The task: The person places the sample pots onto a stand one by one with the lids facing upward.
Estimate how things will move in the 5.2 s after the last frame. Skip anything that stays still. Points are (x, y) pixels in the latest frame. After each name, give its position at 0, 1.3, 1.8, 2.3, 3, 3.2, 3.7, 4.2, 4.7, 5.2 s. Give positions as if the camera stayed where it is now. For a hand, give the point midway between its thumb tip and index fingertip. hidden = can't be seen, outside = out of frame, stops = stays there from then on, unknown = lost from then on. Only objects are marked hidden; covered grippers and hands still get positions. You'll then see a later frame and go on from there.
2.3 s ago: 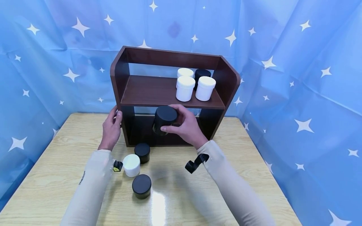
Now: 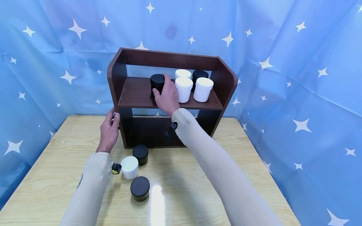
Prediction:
black sample pot: (158, 86) (163, 80) stops
right hand: (163, 80) (167, 76) (166, 78) (165, 83) (161, 109) (160, 121) (153, 147) (147, 173) (145, 186) (144, 189)

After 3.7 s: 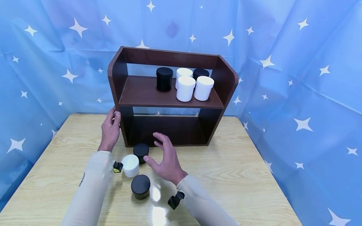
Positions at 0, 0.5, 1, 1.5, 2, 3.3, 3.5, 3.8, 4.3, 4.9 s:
black sample pot: (141, 186) (141, 186) (141, 186) (141, 187) (141, 187) (146, 172) (146, 170) (147, 168) (147, 166) (148, 162)
right hand: (154, 145) (147, 172) (145, 184) (144, 188) (144, 187) (149, 172) (150, 169) (150, 167) (151, 165) (152, 160)

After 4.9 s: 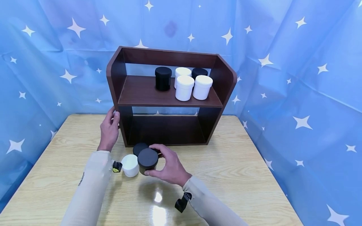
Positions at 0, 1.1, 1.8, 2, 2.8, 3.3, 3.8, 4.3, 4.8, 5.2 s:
black sample pot: (148, 161) (153, 147) (154, 139) (154, 137) (157, 128) (157, 126) (158, 121) (158, 117) (159, 112) (159, 107)
right hand: (151, 160) (156, 145) (157, 136) (158, 135) (160, 126) (161, 123) (162, 118) (162, 113) (164, 109) (163, 104)

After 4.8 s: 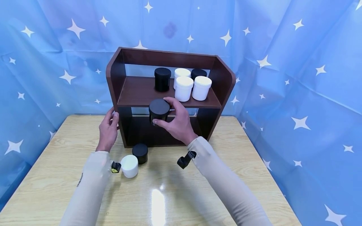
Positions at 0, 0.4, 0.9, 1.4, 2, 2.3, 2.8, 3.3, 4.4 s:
black sample pot: (159, 112) (158, 108) (158, 103) (160, 96) (159, 93) (160, 91) (161, 89) stops
right hand: (163, 110) (162, 105) (163, 100) (164, 92) (165, 88) (166, 87) (166, 84) (166, 83) (166, 89)

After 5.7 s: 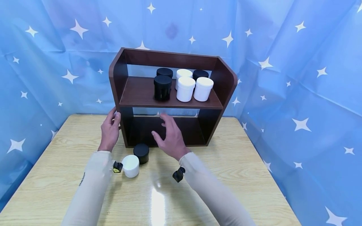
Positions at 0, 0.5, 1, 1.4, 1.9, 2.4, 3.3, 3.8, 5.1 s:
black sample pot: (141, 153) (141, 153) (141, 153) (141, 153) (141, 153) (143, 151) (144, 148) (146, 143) (142, 135)
right hand: (160, 123) (154, 140) (151, 149) (148, 151) (146, 151) (147, 150) (149, 147) (151, 142) (147, 134)

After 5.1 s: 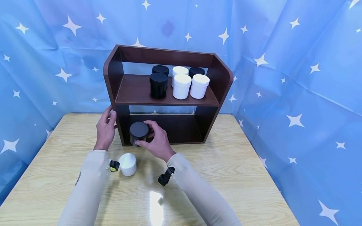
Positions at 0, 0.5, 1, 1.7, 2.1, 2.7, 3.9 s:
black sample pot: (139, 134) (138, 132) (138, 125) (135, 116) (137, 107) (135, 98) (133, 89)
right hand: (144, 132) (143, 129) (143, 123) (140, 113) (142, 104) (140, 95) (139, 85)

